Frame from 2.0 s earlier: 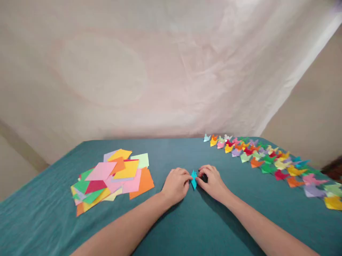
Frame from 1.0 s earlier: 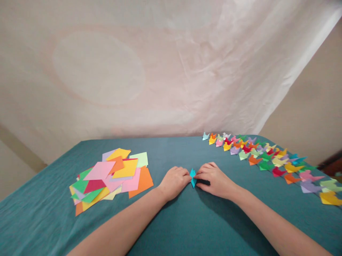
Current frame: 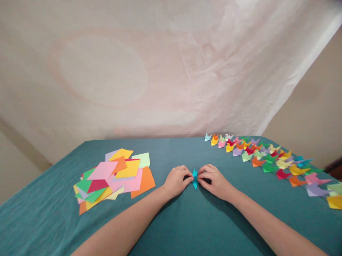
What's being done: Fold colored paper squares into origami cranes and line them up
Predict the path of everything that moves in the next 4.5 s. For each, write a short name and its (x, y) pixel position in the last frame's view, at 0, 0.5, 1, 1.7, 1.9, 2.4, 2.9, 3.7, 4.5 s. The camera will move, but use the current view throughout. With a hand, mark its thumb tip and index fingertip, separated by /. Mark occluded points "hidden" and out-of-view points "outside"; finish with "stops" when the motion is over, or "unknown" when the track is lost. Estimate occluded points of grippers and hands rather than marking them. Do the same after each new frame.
left hand: (194, 179)/(194, 179) (195, 177)/(192, 177) (193, 177)/(191, 175) (193, 184)/(195, 184) (194, 184)/(195, 184) (196, 187)/(195, 184) (195, 185)/(195, 183) stops

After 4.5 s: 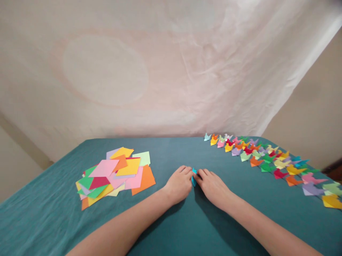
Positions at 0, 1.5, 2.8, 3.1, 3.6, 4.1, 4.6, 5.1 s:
left hand: (193, 184)/(191, 182) (190, 180)/(192, 181) (193, 175)/(192, 173) (194, 179)/(195, 168) (192, 175)/(194, 175) (192, 178)/(194, 178) (191, 181)/(193, 181) (192, 182)/(193, 181)
right hand: (199, 181)/(195, 179) (196, 178)/(200, 177) (198, 174)/(196, 175) (201, 176)/(198, 176) (201, 177)/(198, 177) (200, 178)/(198, 181) stops

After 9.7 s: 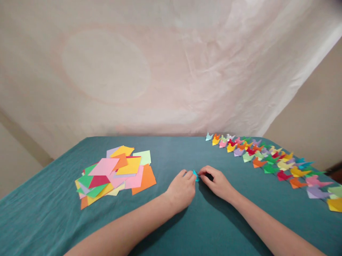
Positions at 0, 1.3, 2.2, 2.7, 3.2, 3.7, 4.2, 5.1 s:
left hand: (195, 188)/(195, 185) (193, 185)/(193, 183) (193, 184)/(193, 182) (194, 185)/(192, 183) (192, 186)/(191, 184) (194, 185)/(191, 185) (194, 183)/(191, 184) (193, 179)/(191, 173)
right hand: (203, 176)/(199, 177) (203, 182)/(198, 185) (203, 180)/(194, 179) (203, 180)/(194, 178) (204, 179)/(194, 177) (203, 183)/(194, 181) (203, 182)/(195, 181) (198, 179)/(199, 178)

